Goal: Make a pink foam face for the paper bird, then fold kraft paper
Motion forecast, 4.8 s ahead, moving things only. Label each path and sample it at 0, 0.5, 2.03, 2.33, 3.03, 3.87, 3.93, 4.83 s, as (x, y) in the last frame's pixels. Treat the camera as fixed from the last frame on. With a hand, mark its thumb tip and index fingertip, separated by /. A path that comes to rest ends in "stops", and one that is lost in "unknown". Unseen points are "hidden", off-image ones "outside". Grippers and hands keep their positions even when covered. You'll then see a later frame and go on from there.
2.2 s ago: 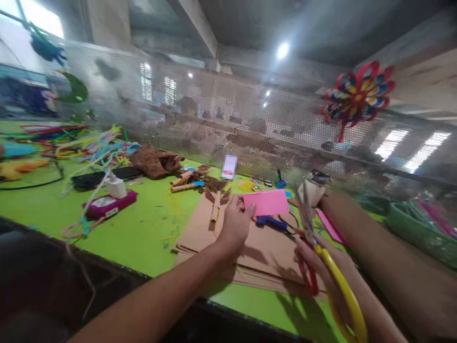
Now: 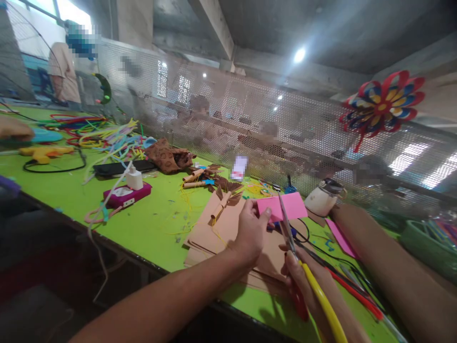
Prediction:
red and yellow scissors: (296, 259) (296, 260) (305, 265) (321, 266) (349, 267) (365, 278) stops
pink foam piece: (272, 209) (271, 210) (265, 219) (264, 221) (277, 235) (285, 245) stops
left hand: (271, 209)/(266, 206) (272, 210)/(266, 208) (267, 220)/(265, 217) (265, 223)/(265, 220) (279, 233)/(277, 232) (293, 244)/(285, 234) (291, 243)/(285, 234) (287, 241)/(283, 238)
right hand: (289, 257)/(284, 246) (285, 259)/(281, 248) (296, 259)/(291, 272) unknown

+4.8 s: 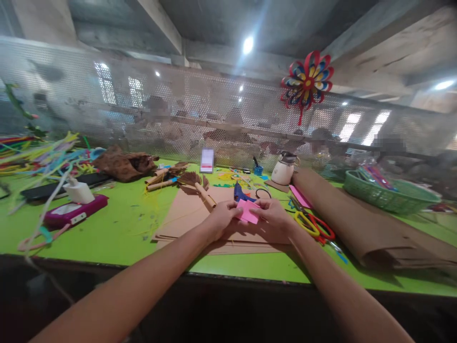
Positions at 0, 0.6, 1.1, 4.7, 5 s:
pink foam piece: (248, 212) (246, 212) (247, 213) hidden (245, 227)
small blue cup: (258, 171) (258, 171) (258, 171) (258, 169) (257, 158)
black marker pen: (256, 162) (256, 162) (256, 162) (256, 160) (256, 144)
right hand: (249, 210)/(252, 213) (249, 211)/(250, 212) (249, 209)/(250, 216) (256, 167)/(263, 159) (256, 159)/(264, 146)

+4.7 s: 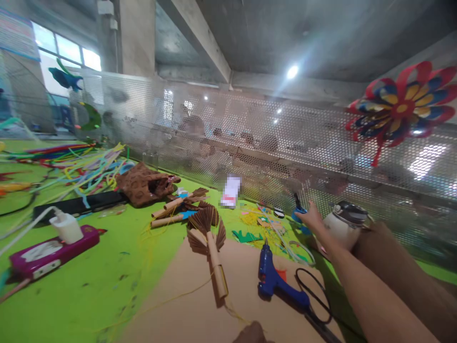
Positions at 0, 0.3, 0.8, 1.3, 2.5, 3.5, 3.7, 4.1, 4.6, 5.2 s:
small blue cup: (300, 215) (306, 211) outside outside outside stops
black marker pen: (297, 202) (308, 189) (293, 295) (288, 300) (294, 315) (318, 320) (344, 335) (322, 323) (323, 322) outside
right hand: (295, 211)/(307, 201) (305, 213)/(318, 193) outside/(304, 292) outside/(321, 307) outside (309, 315)/(309, 318) (347, 317)/(355, 338) (318, 316)/(314, 314) (318, 310)/(316, 315) (333, 310)/(333, 297)

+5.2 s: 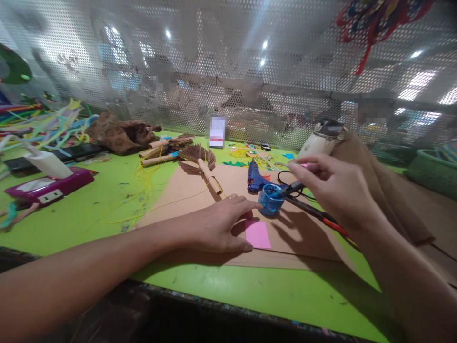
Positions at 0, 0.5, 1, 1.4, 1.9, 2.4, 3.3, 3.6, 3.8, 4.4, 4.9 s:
pink foam piece: (258, 234) (255, 234) (257, 238) (259, 239) (257, 233) (253, 209) (257, 206) (252, 208) (258, 208) (253, 202) (251, 202)
left hand: (249, 247)/(265, 216) (244, 240)/(263, 224) (248, 222)/(250, 218) (247, 221)/(251, 212) (251, 244)/(262, 214) (241, 216)/(254, 191) (252, 210)/(250, 201) (253, 198)/(261, 212) (262, 208)/(257, 220) (257, 206)/(261, 222) (258, 204)/(259, 217)
right hand: (292, 168)/(295, 167) (264, 253)/(260, 237) (267, 252)/(251, 223) (264, 251)/(252, 230) (260, 240)/(250, 225) (257, 213)/(251, 207) (265, 205)/(261, 201) (265, 210)/(255, 210) (262, 209)/(255, 213) (260, 199)/(255, 203) (256, 200)/(258, 208)

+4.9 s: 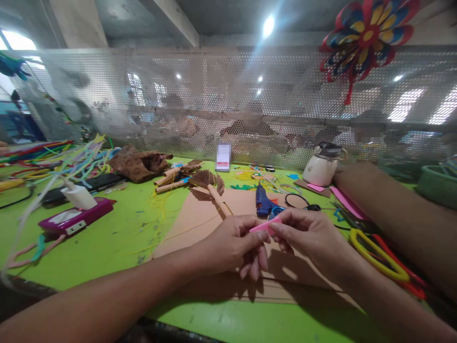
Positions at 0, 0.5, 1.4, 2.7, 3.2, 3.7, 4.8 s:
red and yellow scissors: (368, 247) (368, 247) (368, 247) (364, 240) (446, 208) (267, 239) (242, 218)
pink foam piece: (265, 228) (269, 228) (254, 219) (254, 215) (252, 216) (209, 158) (224, 169)
left hand: (273, 231)/(275, 244) (274, 233)/(269, 242) (262, 223)/(262, 225) (258, 218)/(258, 218) (261, 218)/(258, 219) (214, 159)/(213, 162) (231, 163)/(227, 172)
right hand: (271, 227)/(273, 235) (276, 219)/(279, 230) (264, 260)/(252, 239) (375, 248)/(366, 238) (408, 224)/(404, 200) (247, 237)/(246, 227) (223, 227)/(219, 215)

